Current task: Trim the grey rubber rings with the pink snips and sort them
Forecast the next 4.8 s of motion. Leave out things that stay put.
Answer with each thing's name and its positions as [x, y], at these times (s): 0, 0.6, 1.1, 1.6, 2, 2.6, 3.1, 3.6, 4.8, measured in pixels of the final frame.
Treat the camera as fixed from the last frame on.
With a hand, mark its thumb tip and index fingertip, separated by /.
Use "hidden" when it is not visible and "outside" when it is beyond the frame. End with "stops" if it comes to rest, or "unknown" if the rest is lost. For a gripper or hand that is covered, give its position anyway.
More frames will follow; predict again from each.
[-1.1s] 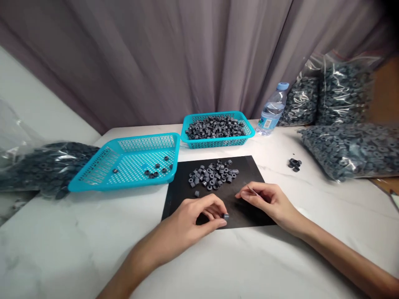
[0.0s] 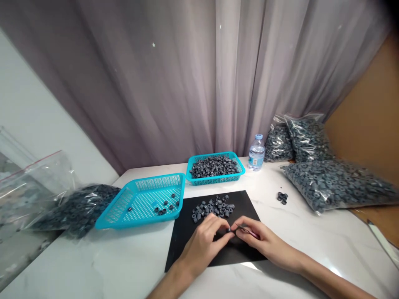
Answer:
pink snips: [248, 232] [251, 220] [295, 196] [291, 193] [255, 223] [257, 222] stops
grey rubber ring: [230, 230] hidden hidden hidden [288, 209] stops
grey rubber ring: hidden hidden hidden [204, 230] [221, 227] [224, 227] [221, 222] [223, 224] [227, 228]
left hand: [230, 234]/[230, 236] [232, 233]/[227, 230] [204, 223]/[191, 233] [205, 230]/[200, 235] [225, 231]/[216, 233] [226, 234]/[229, 225] [225, 229]/[229, 218] [226, 228]/[231, 222] [228, 224]/[233, 224]
right hand: [238, 231]/[235, 235] [239, 221]/[245, 227] [283, 200]/[296, 208] [280, 196]/[297, 205] [253, 223]/[258, 228] [256, 222]/[263, 228] stops

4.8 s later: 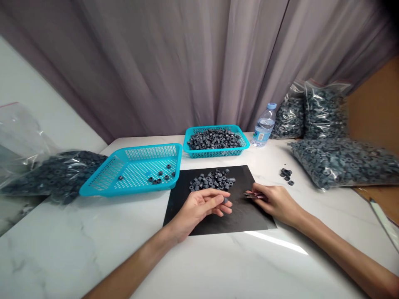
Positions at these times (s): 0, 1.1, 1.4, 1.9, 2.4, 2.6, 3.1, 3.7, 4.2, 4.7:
grey rubber ring: [224, 200] [183, 266] [185, 265] [223, 210] [226, 208] [226, 208] [223, 211] hidden hidden hidden
left hand: [225, 196]/[231, 197] [203, 253]/[184, 244] [196, 270]/[187, 262] [226, 204]/[218, 206] [228, 213]/[222, 202] [228, 214]/[224, 203] [225, 211]/[225, 211] [171, 174]/[175, 173] [191, 191]/[202, 189] [208, 196]/[209, 197]

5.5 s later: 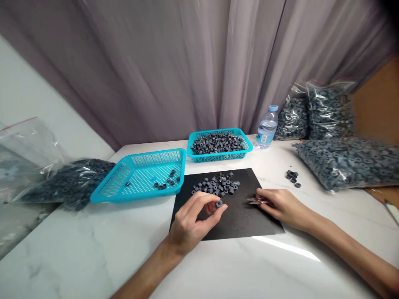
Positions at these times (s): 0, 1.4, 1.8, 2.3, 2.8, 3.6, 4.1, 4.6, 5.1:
pink snips: [257, 201] [258, 201] [259, 201] [258, 201] [250, 220] [269, 186] [271, 178] [240, 167] [238, 171]
grey rubber ring: [219, 203] [223, 197] [223, 198] [229, 200] [234, 214] hidden hidden [274, 179] [274, 179]
left hand: [220, 207]/[221, 203] [221, 193]/[221, 200] [221, 193]/[222, 200] [227, 199]/[225, 201] [234, 212]/[232, 211] [157, 235]/[155, 228] [197, 202]/[199, 204] [203, 194]/[197, 207] [200, 192]/[199, 200]
right hand: [261, 202]/[265, 206] [261, 202]/[265, 205] [261, 202]/[265, 206] [261, 202]/[265, 206] [241, 219]/[233, 210] [267, 184]/[264, 183] [277, 181]/[275, 171] [241, 172]/[241, 171] [241, 175]/[238, 174]

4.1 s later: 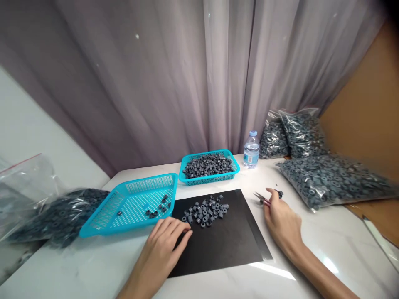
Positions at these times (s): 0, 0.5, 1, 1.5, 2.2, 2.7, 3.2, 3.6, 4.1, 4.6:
pink snips: [263, 199] [232, 190] [230, 194] [230, 196] [229, 195] [235, 198] hidden hidden hidden [242, 213]
grey rubber ring: hidden hidden hidden hidden hidden hidden hidden [224, 223] [224, 223] [214, 235]
left hand: [189, 231]/[191, 232] [195, 221]/[190, 236] [193, 219]/[192, 228] [194, 219]/[193, 229] [193, 215]/[190, 227] [195, 217]/[192, 229] [195, 218]/[193, 231] [196, 220]/[194, 231] [202, 227]/[200, 235] [212, 243]/[214, 238]
right hand: [269, 202]/[266, 192] [234, 195]/[234, 193] [234, 198]/[232, 196] [234, 199]/[232, 196] [234, 198]/[232, 195] [240, 202]/[234, 193] [234, 207]/[225, 199] [234, 206]/[230, 207] [229, 215]/[224, 216] [221, 238]/[216, 240]

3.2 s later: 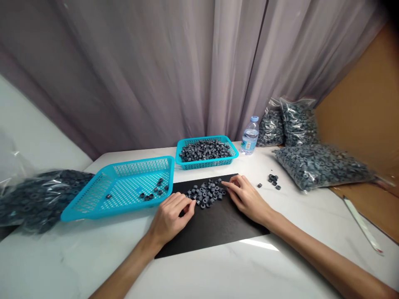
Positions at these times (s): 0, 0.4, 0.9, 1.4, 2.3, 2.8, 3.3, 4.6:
grey rubber ring: hidden [223, 205] [223, 205] [213, 216] [214, 218] [210, 208] [212, 209] hidden
left hand: [194, 201]/[191, 212] [194, 202]/[192, 213] [200, 208]/[198, 216] [211, 223]/[213, 218] [210, 226]/[216, 215] [209, 206]/[214, 218] [211, 209]/[213, 222] [162, 181]/[161, 187]
right hand: [231, 190]/[222, 183] [231, 189]/[227, 190] [227, 196]/[223, 198] [220, 218]/[215, 220] [221, 220]/[218, 220] [220, 215]/[214, 208] [219, 216]/[216, 206] [218, 215]/[218, 218]

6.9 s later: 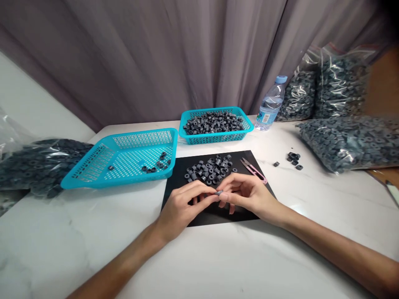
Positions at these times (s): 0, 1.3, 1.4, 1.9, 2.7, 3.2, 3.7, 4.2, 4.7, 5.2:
left hand: [215, 199]/[218, 198] [215, 197]/[217, 199] [215, 197]/[217, 197] [214, 197]/[216, 198] [215, 197]/[215, 203] [217, 201]/[217, 193] [215, 200]/[217, 191] [219, 201]/[225, 187] [217, 196]/[223, 188] [219, 199]/[225, 192]
right hand: [223, 196]/[219, 193] [226, 193]/[221, 195] [226, 193]/[221, 194] [224, 190]/[222, 195] [222, 194]/[221, 198] [221, 192]/[225, 199] [222, 192]/[225, 199] [222, 193]/[224, 198] [222, 197]/[224, 201] [244, 177]/[255, 167]

